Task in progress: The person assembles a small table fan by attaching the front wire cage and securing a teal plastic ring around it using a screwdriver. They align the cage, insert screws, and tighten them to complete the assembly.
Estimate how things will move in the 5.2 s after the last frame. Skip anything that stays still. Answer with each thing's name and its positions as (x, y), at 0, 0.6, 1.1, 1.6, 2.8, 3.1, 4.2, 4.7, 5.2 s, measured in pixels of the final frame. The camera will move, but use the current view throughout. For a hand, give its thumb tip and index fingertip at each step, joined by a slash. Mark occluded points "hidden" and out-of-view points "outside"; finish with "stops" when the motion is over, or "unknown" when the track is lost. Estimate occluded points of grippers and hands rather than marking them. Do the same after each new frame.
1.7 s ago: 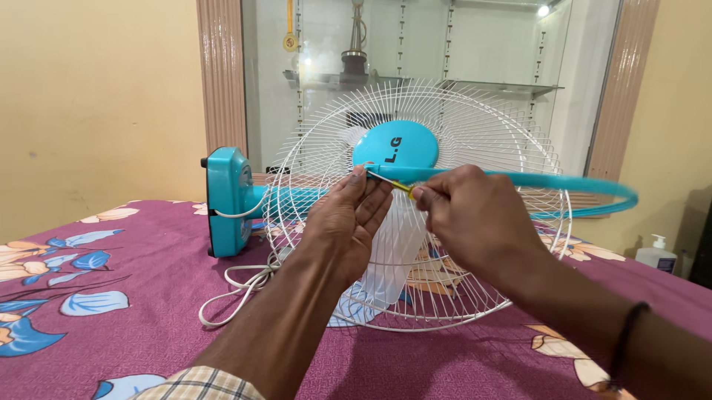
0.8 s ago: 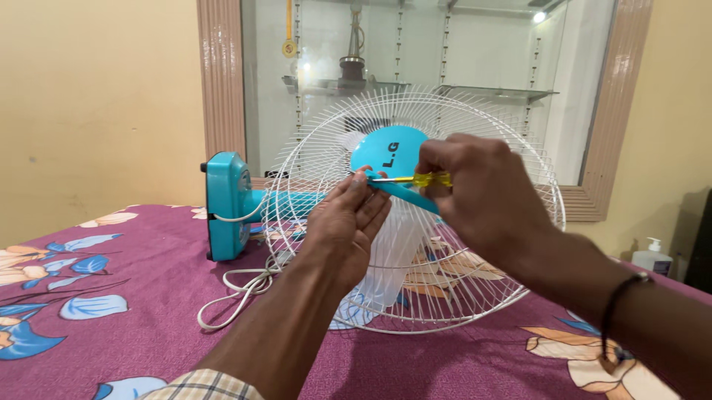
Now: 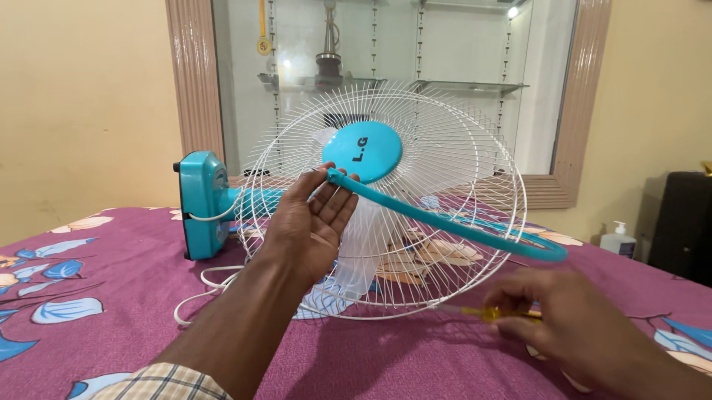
yellow-handled screwdriver: (489, 314) (478, 336) stops
teal plastic ring: (456, 228) (454, 244) (462, 257) (461, 258) (538, 241) (531, 234) (536, 255) (533, 246) (541, 244)
teal table fan: (323, 206) (323, 206) (323, 206) (323, 206) (331, 200) (331, 197) (343, 194) (342, 200) (341, 200)
white wire front cage with teal cap: (378, 180) (378, 180) (378, 180) (378, 180) (387, 175) stops
left hand: (319, 171)/(331, 168) (323, 178)/(337, 176) (330, 201)/(339, 202) (249, 242)/(240, 254) (286, 198)/(258, 222) (296, 181)/(258, 210) (303, 168)/(269, 198) (300, 172)/(269, 199) (298, 173)/(265, 202)
right hand: (491, 328)/(490, 311) (504, 245)/(489, 274) (485, 247)/(472, 247) (499, 251)/(485, 261) (530, 218)/(516, 218) (532, 206)/(505, 205) (539, 245)/(546, 257) (523, 249)/(520, 257) (523, 262)/(512, 270)

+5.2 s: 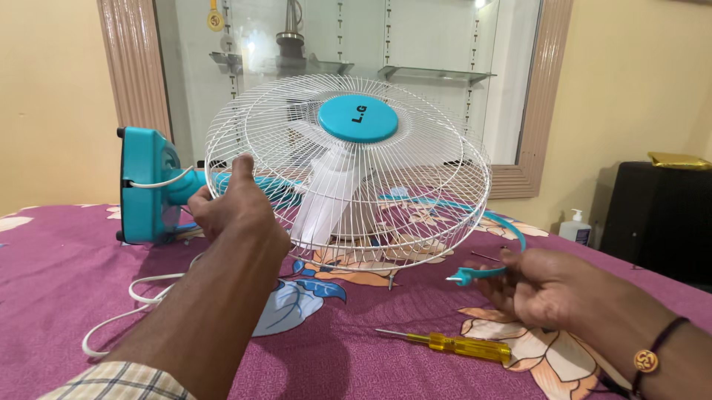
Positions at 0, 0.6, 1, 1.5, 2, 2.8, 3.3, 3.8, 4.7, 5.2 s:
teal plastic ring: (522, 240) (510, 223) (516, 208) (484, 206) (481, 174) (480, 148) (477, 153) (481, 132) (475, 137) (462, 123)
left hand: (249, 159)/(211, 194) (256, 159)/(217, 193) (257, 159)/(219, 195) (256, 159)/(221, 192) (247, 159)/(220, 194) (234, 150)/(230, 191) (231, 154)/(234, 182) (233, 151)/(232, 184) (214, 154)/(217, 183) (217, 155)/(222, 186)
right hand: (503, 259)/(491, 268) (508, 262)/(509, 265) (509, 258)/(512, 259) (487, 259)/(469, 266) (486, 233)/(464, 229) (487, 222)/(466, 214) (488, 220)/(472, 213) (486, 207)/(471, 207) (480, 209)/(470, 210) (496, 218)/(480, 213)

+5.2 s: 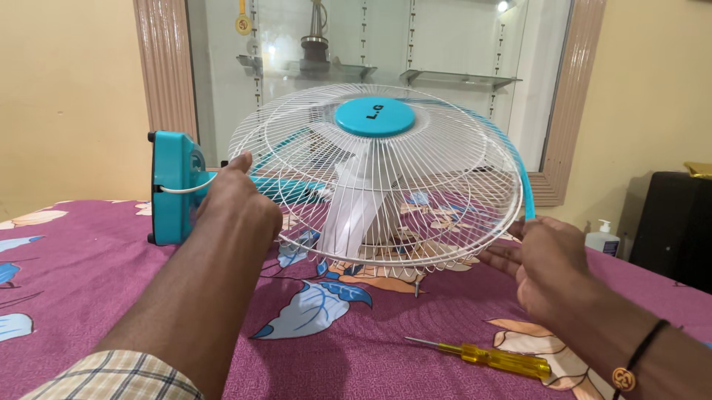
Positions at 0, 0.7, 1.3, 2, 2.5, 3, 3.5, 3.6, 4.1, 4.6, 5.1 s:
teal plastic ring: (489, 126) (493, 140) (497, 139) (493, 133) (502, 132) (508, 149) (519, 147) (518, 137) (504, 140) (523, 283) (498, 178)
white wire front cage with teal cap: (375, 156) (375, 155) (377, 155) (375, 146) (378, 146) (386, 148) (387, 149) (388, 149) (388, 152) (392, 162) (389, 171)
left hand: (244, 154)/(247, 184) (244, 156)/(249, 187) (245, 158)/(250, 201) (279, 162)/(236, 199) (279, 168)/(239, 203) (295, 167)/(249, 207) (290, 165)/(249, 201) (289, 164)/(247, 200) (280, 167)/(242, 199) (251, 181)/(238, 202) (202, 223)/(232, 240)
right hand: (523, 224)/(505, 218) (510, 218)/(495, 213) (506, 219)/(492, 218) (506, 215)/(498, 218) (506, 218)/(497, 213) (505, 222)/(505, 220) (502, 225)/(503, 225) (508, 227)/(503, 227) (513, 221)/(505, 226) (522, 244)/(512, 243) (555, 218)/(517, 249)

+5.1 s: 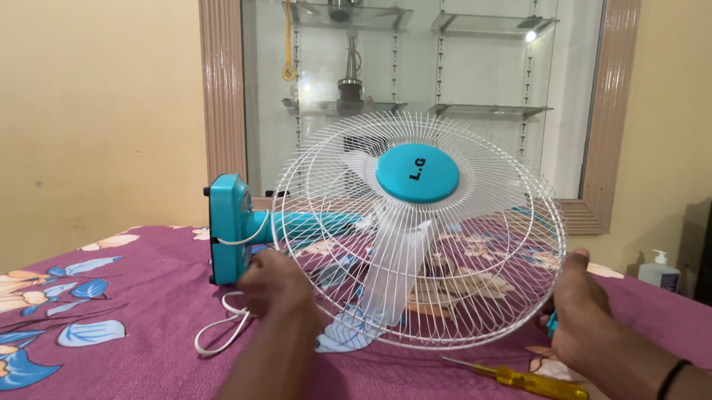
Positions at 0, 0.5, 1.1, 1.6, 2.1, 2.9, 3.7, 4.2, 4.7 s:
teal plastic ring: (523, 211) (527, 207) (553, 205) (552, 204) (559, 207) (549, 182) (607, 107) (631, 80) (646, 74)
white wire front cage with teal cap: (418, 213) (413, 223) (426, 224) stops
left hand: (257, 253)/(279, 268) (268, 249)/(264, 253) (296, 253)/(307, 266) (273, 258)/(268, 263) (294, 240)/(304, 249) (341, 226)/(352, 232) (283, 239)/(291, 252) (260, 165)/(231, 143) (266, 156)/(269, 162)
right hand: (581, 251)/(545, 280) (592, 252)/(562, 278) (567, 231)/(558, 276) (578, 236)/(581, 272) (588, 240)/(579, 265) (563, 277)/(542, 268) (577, 286)/(560, 276) (585, 290)/(568, 280) (583, 290)/(569, 279)

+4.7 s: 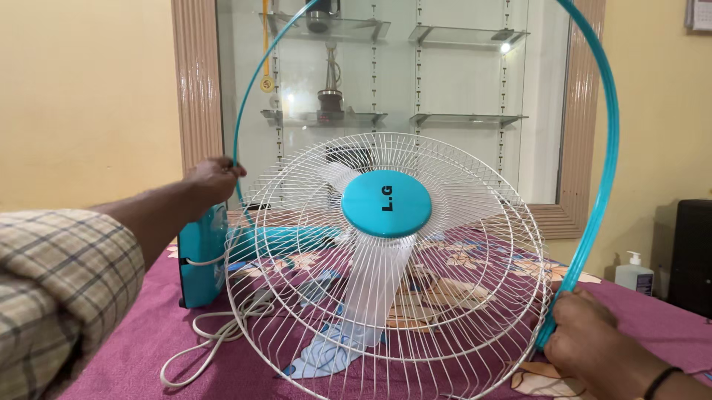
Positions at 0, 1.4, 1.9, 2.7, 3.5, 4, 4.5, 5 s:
teal plastic ring: (609, 83) (494, 154) (487, 120) (469, 125) (467, 130) (466, 130) (466, 139) (467, 142)
white wire front cage with teal cap: (386, 250) (386, 250) (386, 250) (403, 236) (402, 231) (403, 231) (398, 225) (400, 231)
left hand: (240, 168)/(244, 173) (229, 257)/(242, 263) (248, 249)/(257, 248) (255, 235)/(257, 241) (262, 237)/(263, 249) stops
right hand: (559, 295)/(546, 285) (583, 292)/(571, 289) (564, 268)/(554, 263) (555, 260)/(541, 244) (553, 252)/(541, 245) (553, 253)/(542, 245) (542, 227)/(533, 225) (556, 247)/(539, 241)

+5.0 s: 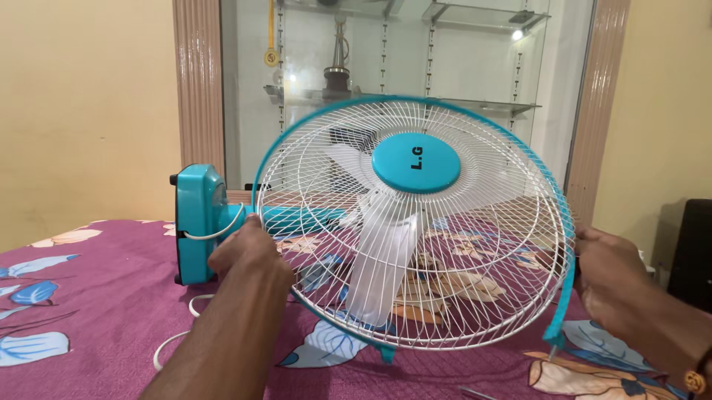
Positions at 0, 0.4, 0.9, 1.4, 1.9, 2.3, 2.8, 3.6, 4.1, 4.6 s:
teal plastic ring: (484, 119) (482, 119) (482, 129) (482, 131) (482, 133) (479, 133) (486, 144) (485, 155) (503, 158) (414, 267)
white wire front cage with teal cap: (415, 203) (417, 207) (417, 202) (415, 204) (414, 203) (413, 202) (411, 189) (407, 184) (410, 176) (411, 176)
left hand: (252, 216)/(257, 226) (253, 217)/(256, 222) (257, 220)/(260, 226) (253, 217)/(260, 237) (254, 213)/(260, 226) (255, 213)/(261, 232) (259, 195)/(257, 206) (259, 197)/(264, 205) (266, 185)/(268, 194) (271, 186)/(271, 195)
right hand: (570, 238)/(551, 231) (572, 235)/(552, 234) (572, 231)/(560, 233) (575, 234)/(567, 228) (567, 231)/(558, 225) (566, 237)/(562, 233) (562, 214)/(554, 214) (550, 206)/(542, 209) (554, 202)/(540, 205) (552, 199)/(536, 199)

